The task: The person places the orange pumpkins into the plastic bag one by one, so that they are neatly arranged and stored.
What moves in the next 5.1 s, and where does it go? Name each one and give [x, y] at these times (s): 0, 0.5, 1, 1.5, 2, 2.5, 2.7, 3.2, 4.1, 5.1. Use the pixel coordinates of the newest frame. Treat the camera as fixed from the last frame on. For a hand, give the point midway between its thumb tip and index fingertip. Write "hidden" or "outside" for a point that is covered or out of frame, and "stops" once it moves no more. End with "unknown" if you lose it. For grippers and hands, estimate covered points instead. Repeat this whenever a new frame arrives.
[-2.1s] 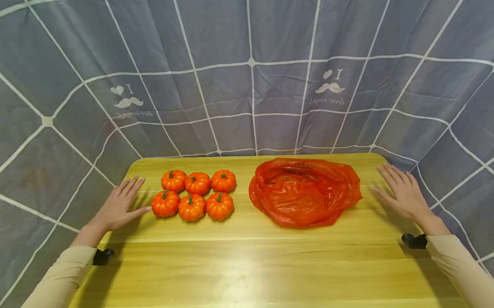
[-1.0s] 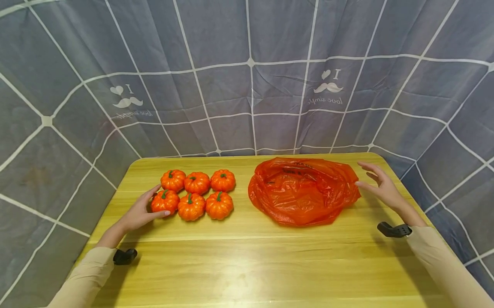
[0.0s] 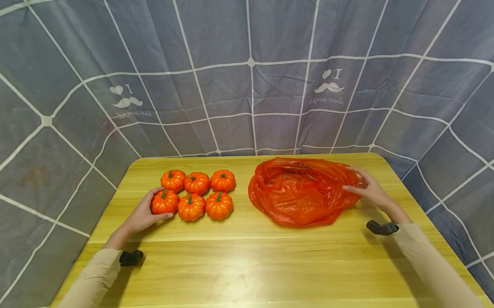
small orange pumpkin: [165, 203] [165, 203] [164, 203] [164, 203] [164, 203] [161, 200] [162, 200] [171, 198] [209, 190] [256, 178]
left hand: [165, 201] [165, 201] [165, 201] [162, 203] [161, 203] [158, 200] [159, 200] [168, 197] [208, 190] [256, 177]

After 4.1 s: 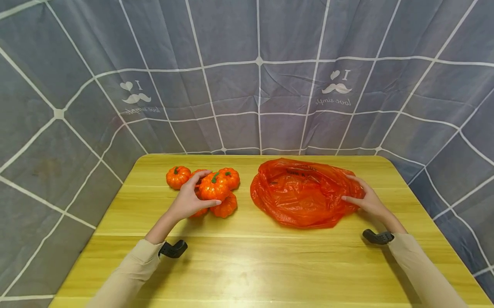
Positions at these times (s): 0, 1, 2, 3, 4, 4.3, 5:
small orange pumpkin: [214, 187] [261, 177] [305, 170] [329, 166] [328, 178] [327, 178] [324, 181]
left hand: [213, 187] [260, 176] [305, 170] [329, 165] [327, 177] [326, 177] [323, 180]

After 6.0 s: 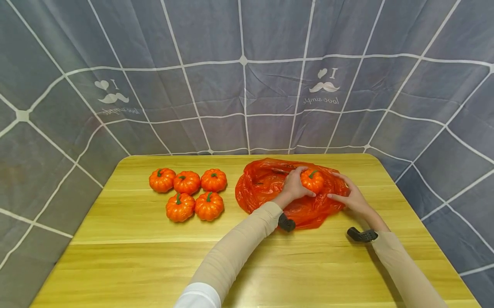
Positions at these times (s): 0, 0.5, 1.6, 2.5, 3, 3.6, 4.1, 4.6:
left hand: [310, 181] [310, 181] [295, 164] [233, 164] [202, 173] [171, 175] [155, 174] [150, 175]

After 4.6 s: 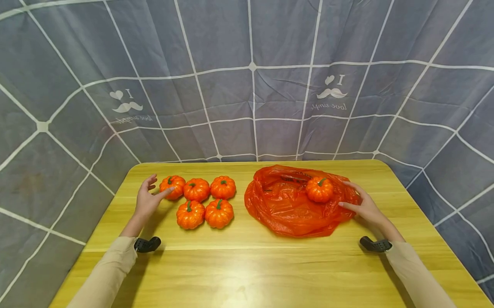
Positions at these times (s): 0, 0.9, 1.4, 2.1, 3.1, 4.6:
small orange pumpkin: [172, 187] [172, 186] [172, 186] [171, 186] [167, 189] [183, 172]
left hand: [160, 181] [168, 185] [168, 186] [168, 186] [162, 188] [176, 170]

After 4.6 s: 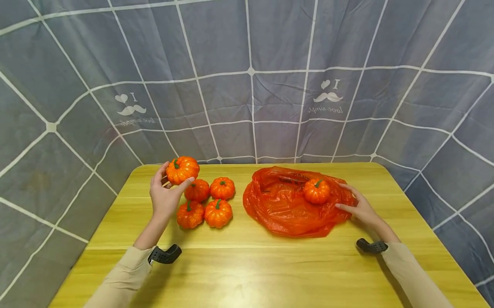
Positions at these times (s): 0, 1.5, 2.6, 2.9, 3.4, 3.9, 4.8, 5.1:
small orange pumpkin: [182, 170] [292, 182] [292, 186] [291, 187] [292, 188] [293, 189] stops
left hand: [177, 170] [289, 180] [289, 185] [289, 186] stops

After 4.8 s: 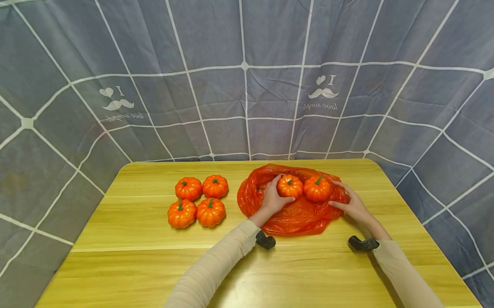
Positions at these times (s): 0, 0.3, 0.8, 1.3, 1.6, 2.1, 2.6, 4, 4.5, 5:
left hand: [285, 187] [285, 186] [287, 183] [288, 178] [281, 182] [257, 186] [223, 190] [175, 207] [178, 210] [180, 213]

